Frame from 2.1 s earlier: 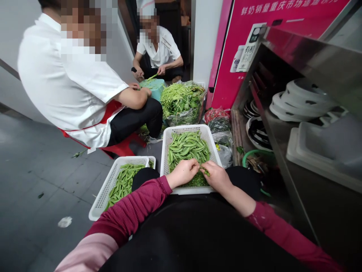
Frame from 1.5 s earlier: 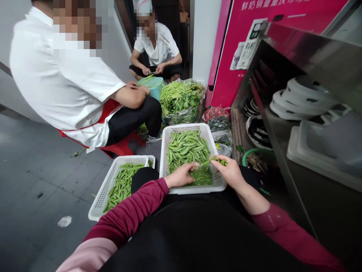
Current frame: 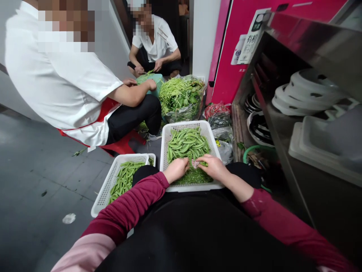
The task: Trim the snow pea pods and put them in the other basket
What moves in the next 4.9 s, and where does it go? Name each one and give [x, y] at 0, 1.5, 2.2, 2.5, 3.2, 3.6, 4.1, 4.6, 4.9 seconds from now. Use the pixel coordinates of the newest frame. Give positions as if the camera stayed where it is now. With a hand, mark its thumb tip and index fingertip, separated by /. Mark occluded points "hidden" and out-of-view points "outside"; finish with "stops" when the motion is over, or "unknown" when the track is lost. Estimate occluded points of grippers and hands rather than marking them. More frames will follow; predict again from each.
bunch of snow pea pods: [204, 164] [215, 163] [235, 154] [231, 160] [202, 166] [220, 167] [223, 163] [212, 159] [235, 158]
left hand: [188, 168]/[188, 166] [195, 170]/[193, 173] [201, 178]/[203, 177] [184, 169]/[185, 170] [196, 159]/[192, 163] [196, 164]/[193, 168] [201, 169]/[202, 170] [198, 157]/[200, 163] [185, 173]/[187, 172]
right hand: [199, 165]/[197, 163] [213, 164]/[211, 160] [236, 143]/[236, 147] [230, 149]/[231, 150] [198, 165]/[194, 164] [212, 165]/[211, 164] [214, 163]/[213, 161] [203, 159]/[204, 160] [229, 147]/[230, 149]

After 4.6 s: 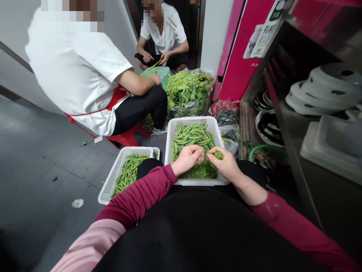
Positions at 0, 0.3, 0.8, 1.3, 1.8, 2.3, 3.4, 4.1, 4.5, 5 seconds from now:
bunch of snow pea pods: [218, 155] [241, 155] [206, 163] [212, 162] [222, 158] [221, 161] [204, 167] [212, 167] [221, 162] [213, 163]
left hand: [202, 152]/[205, 159] [188, 168]/[190, 167] [195, 166]/[197, 166] [202, 158]/[201, 159] [195, 164]/[196, 167] [200, 164]/[198, 169] [199, 167]/[194, 166] [197, 168]/[194, 172] [206, 167]/[208, 166] [202, 162]/[199, 167]
right hand: [209, 154]/[209, 155] [235, 144]/[236, 145] [203, 167]/[202, 164] [206, 162]/[206, 161] [210, 159]/[214, 159] [212, 161]/[211, 156] [200, 168]/[198, 165] [205, 167]/[205, 166] [215, 156]/[212, 155] [204, 164]/[204, 164]

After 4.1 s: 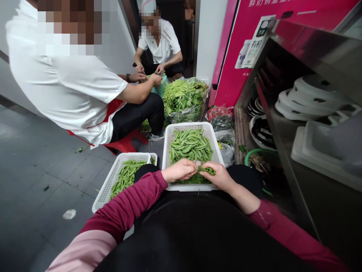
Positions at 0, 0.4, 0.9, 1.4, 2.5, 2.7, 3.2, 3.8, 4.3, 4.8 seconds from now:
bunch of snow pea pods: [209, 171] [218, 166] [210, 167] [228, 165] [209, 170] [208, 171] [220, 165] [213, 162] [236, 164] [218, 179]
left hand: [194, 172]/[192, 177] [204, 171]/[206, 170] [199, 166]/[197, 172] [182, 172]/[184, 174] [198, 167]/[198, 171] [197, 169]/[197, 173] [197, 175]/[201, 170] [198, 165]/[196, 171] [180, 178]/[180, 180] [193, 173]/[188, 174]
right hand: [202, 171]/[202, 170] [212, 160]/[209, 159] [202, 168]/[202, 168] [227, 154]/[226, 152] [205, 170]/[200, 167] [204, 171]/[200, 169] [211, 165]/[211, 162] [204, 162]/[205, 162] [236, 153]/[236, 153] [207, 173]/[208, 172]

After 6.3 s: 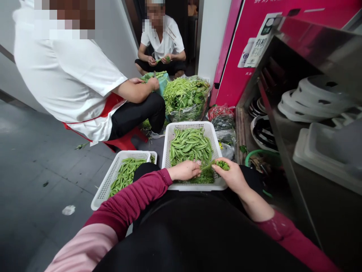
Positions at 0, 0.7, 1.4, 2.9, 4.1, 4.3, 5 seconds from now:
bunch of snow pea pods: [223, 165] [225, 165] [211, 175] [207, 175] [205, 170] [206, 170] [220, 168]
left hand: [200, 173]/[199, 174] [190, 172]/[189, 174] [192, 171]/[191, 174] [195, 176]/[192, 178] [199, 169]/[197, 170] [200, 168]/[198, 170] [189, 176]/[193, 170]
right hand: [215, 165]/[215, 162] [225, 155]/[223, 157] [206, 169]/[205, 165] [208, 173]/[202, 169] [199, 171]/[198, 168] [203, 169]/[201, 168] [211, 165]/[213, 163]

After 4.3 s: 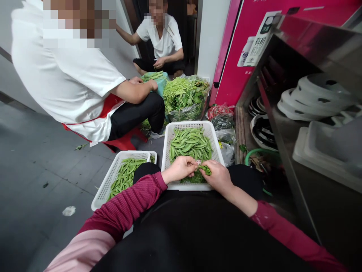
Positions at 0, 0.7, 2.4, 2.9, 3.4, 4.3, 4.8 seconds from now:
bunch of snow pea pods: [206, 170] [219, 167] [122, 176] hidden hidden hidden hidden
left hand: [199, 167]/[197, 170] [189, 176]/[193, 170] unknown
right hand: [202, 169]/[201, 168] [211, 165]/[212, 163] [115, 169]/[120, 170] [162, 147]/[164, 148] [198, 171]/[198, 171] [198, 158]/[196, 158] [193, 164]/[192, 164]

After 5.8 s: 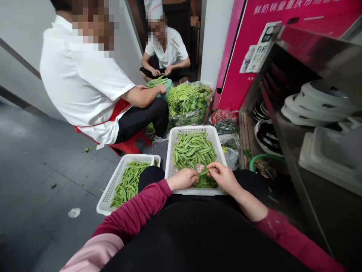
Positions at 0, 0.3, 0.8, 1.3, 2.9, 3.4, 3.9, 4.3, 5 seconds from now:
small bunch of snow pea pods: [204, 172] [197, 180] [237, 158] [208, 169] [211, 168] [201, 177] [234, 165] [209, 179] [201, 175]
left hand: [198, 180]/[198, 181] [197, 181]/[195, 187] [185, 178]/[188, 174] [186, 166]/[185, 167] [196, 180]/[199, 174] [196, 177]/[194, 181] unknown
right hand: [209, 170]/[205, 168] [199, 182]/[196, 185] [234, 151]/[235, 153] [205, 170]/[204, 169] [208, 166]/[209, 168] [198, 179]/[198, 181] [231, 156]/[231, 155] [202, 171]/[203, 172] [200, 175]/[198, 178]

